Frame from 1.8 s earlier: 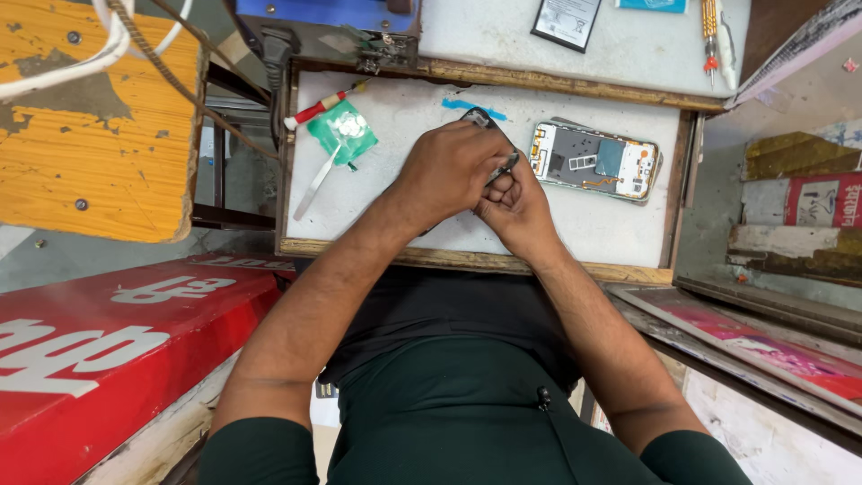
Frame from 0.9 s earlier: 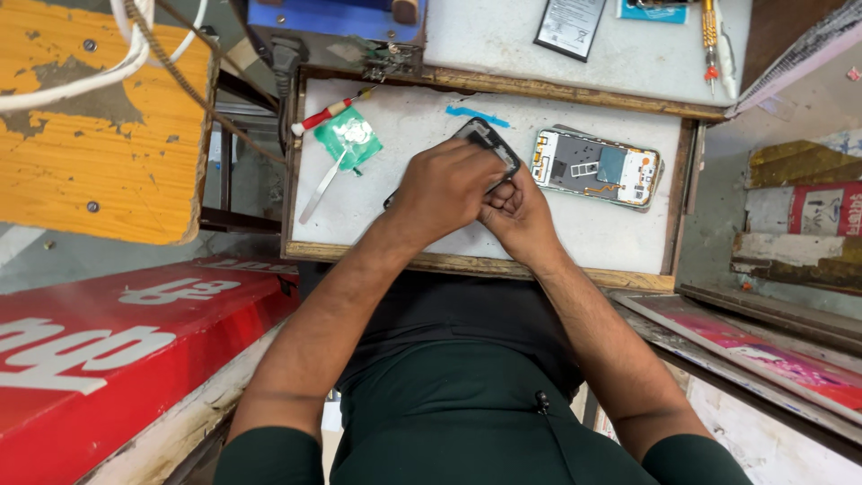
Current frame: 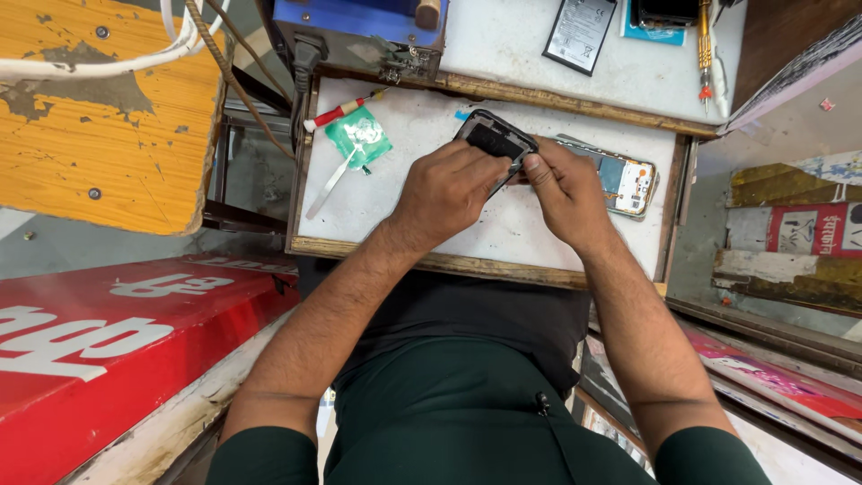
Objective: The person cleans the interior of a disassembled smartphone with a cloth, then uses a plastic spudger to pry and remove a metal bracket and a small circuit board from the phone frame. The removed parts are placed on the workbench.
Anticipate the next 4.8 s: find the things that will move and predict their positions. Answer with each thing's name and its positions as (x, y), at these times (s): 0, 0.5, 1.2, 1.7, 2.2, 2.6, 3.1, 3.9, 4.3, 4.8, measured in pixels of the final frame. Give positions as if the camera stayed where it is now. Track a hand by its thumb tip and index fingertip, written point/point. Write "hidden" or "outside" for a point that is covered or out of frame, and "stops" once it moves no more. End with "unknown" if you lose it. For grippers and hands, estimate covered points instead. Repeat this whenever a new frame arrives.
left hand: (499, 174)/(505, 162) (475, 196)/(490, 188) (467, 211)/(476, 204) (452, 223)/(461, 219) (475, 204)/(483, 195) (467, 205)/(476, 198) (450, 223)/(458, 217) (446, 228)/(458, 222) (412, 193)/(409, 181) (466, 197)/(461, 163)
right hand: (528, 158)/(514, 149) (534, 155)/(512, 157) (537, 154)/(514, 156) (536, 147)/(513, 153) (531, 145)/(511, 153) (523, 142)/(507, 150) (527, 138)/(510, 146) (521, 138)/(507, 150) (535, 147)/(530, 137) (544, 138)/(521, 125)

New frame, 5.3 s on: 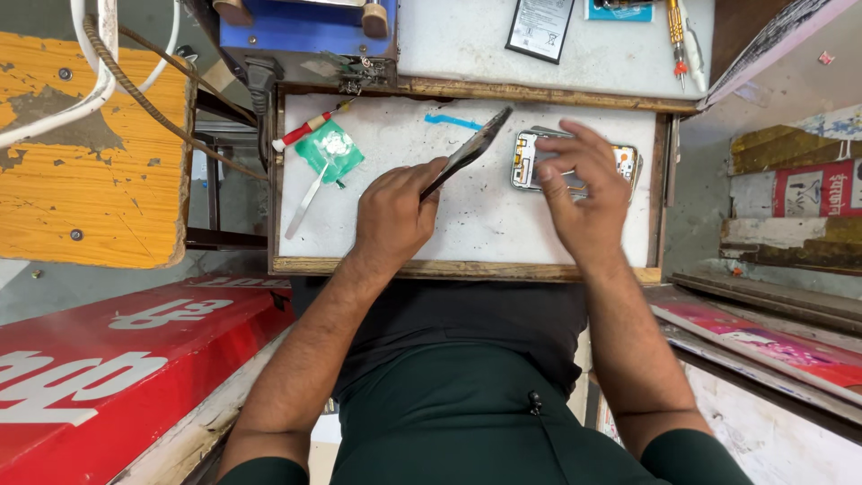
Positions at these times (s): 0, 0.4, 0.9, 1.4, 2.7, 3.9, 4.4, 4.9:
black and silver smartphone frame: (465, 154) (421, 149) (436, 152) (445, 147) (504, 211) (525, 260) (528, 261) (396, 133)
left hand: (435, 188)/(440, 161) (432, 188)/(445, 177) (407, 190)/(457, 149) (417, 193)/(452, 143) (491, 272)/(494, 189) (502, 304)/(523, 241) (503, 296)/(522, 244) (358, 171)/(430, 125)
right hand: (537, 162)/(541, 163) (491, 215)/(481, 204) (476, 216)/(473, 213) (453, 233)/(455, 222) (486, 207)/(461, 203) (531, 205)/(491, 194) (533, 191)/(478, 190) (461, 233)/(463, 224)

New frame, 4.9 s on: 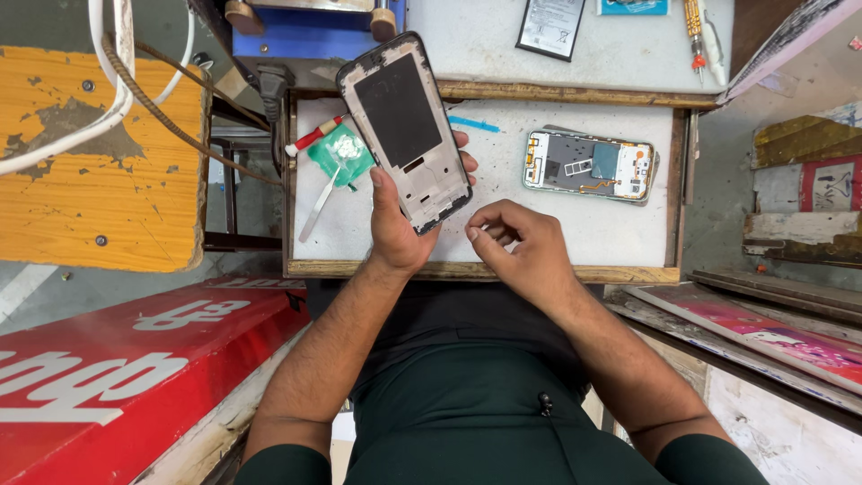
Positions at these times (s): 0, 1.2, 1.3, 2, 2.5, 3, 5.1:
black and silver smartphone frame: (407, 135) (455, 156) (461, 157) (454, 152) (477, 173) (487, 185) (508, 179)
left hand: (370, 174)/(441, 126) (428, 196)/(465, 152) (430, 198)/(467, 154) (403, 157)/(478, 151) (437, 198)/(484, 167) (477, 244)/(474, 172) unknown
right hand: (473, 234)/(475, 225) (459, 245)/(464, 228) (459, 246)/(465, 232) (518, 191)/(511, 177) (497, 186)/(503, 169) (572, 161)/(633, 117) (549, 117)/(472, 120)

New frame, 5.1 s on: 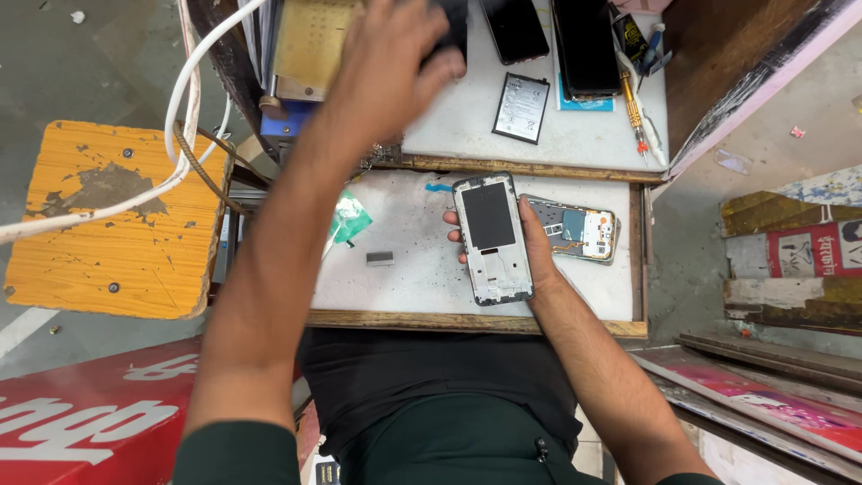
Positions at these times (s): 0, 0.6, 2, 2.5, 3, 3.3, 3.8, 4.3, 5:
black and silver smartphone frame: (492, 240) (495, 236) (499, 243) (503, 250) (506, 249) (503, 238) (508, 246) (509, 249) (503, 240)
dark cleaning cloth: hidden (464, 227) (464, 245) (463, 226) (466, 225) (464, 269) (471, 222) (469, 225) (444, 229)
right hand: (525, 188)/(459, 189) (528, 195)/(474, 193) (520, 181)/(479, 178) (513, 187)/(474, 185) (522, 183)/(486, 184) (530, 177)/(485, 168) (526, 183)/(482, 185) (525, 186)/(482, 184) (522, 215)/(491, 179)

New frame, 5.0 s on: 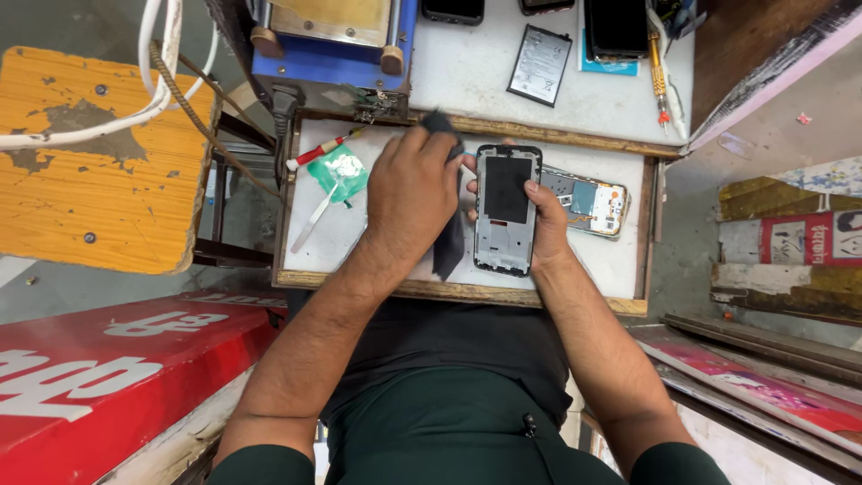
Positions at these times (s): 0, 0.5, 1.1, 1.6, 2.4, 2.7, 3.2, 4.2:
dark cleaning cloth: (446, 195) (430, 203) (448, 236) (432, 229) (419, 219) (420, 212) (445, 209) (457, 74)
left hand: (461, 172)/(455, 157) (450, 197)/(446, 180) (515, 268)/(520, 261) (471, 255)/(487, 242) (460, 243)/(467, 231) (462, 226)/(472, 213) (433, 219)/(450, 196) (386, 234)/(379, 216)
right hand: (528, 184)/(497, 145) (537, 172)/(505, 133) (565, 157)/(519, 130) (571, 167)/(528, 131) (574, 171)/(535, 130) (568, 173)/(527, 133) (569, 169)/(530, 130) (522, 240)/(556, 156)

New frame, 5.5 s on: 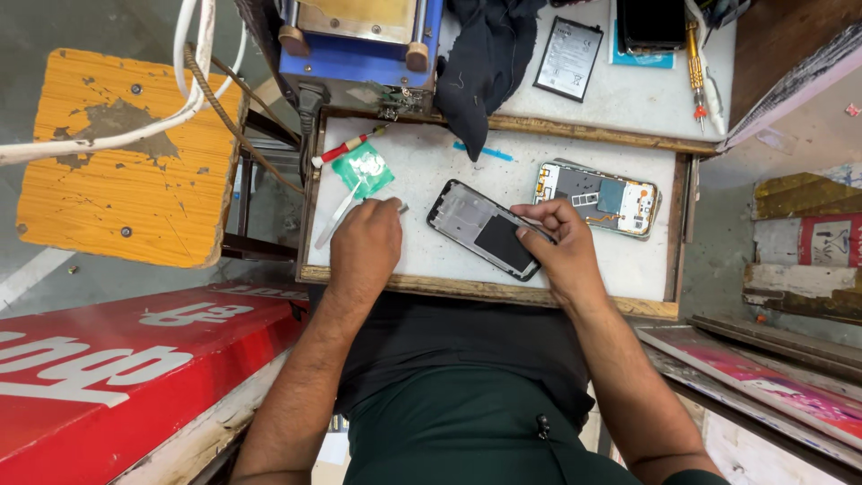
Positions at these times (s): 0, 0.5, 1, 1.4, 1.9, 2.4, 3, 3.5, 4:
small metal razor blade: (401, 209) (422, 198) (425, 204) (431, 209) (431, 202) (421, 205) (419, 215) (426, 210) (413, 206)
left hand: (399, 217)/(396, 201) (418, 206)/(415, 194) (424, 214)/(421, 201) (429, 214)/(424, 208) (427, 210)/(424, 209) (420, 214)/(417, 204) (422, 220)/(417, 205) (423, 214)/(420, 205) (416, 212)/(417, 191)
right hand: (519, 230)/(527, 209) (464, 252)/(475, 195) (460, 259)/(473, 206) (459, 262)/(472, 213) (461, 259)/(473, 212) (460, 258)/(472, 205) (456, 259)/(470, 210) stops

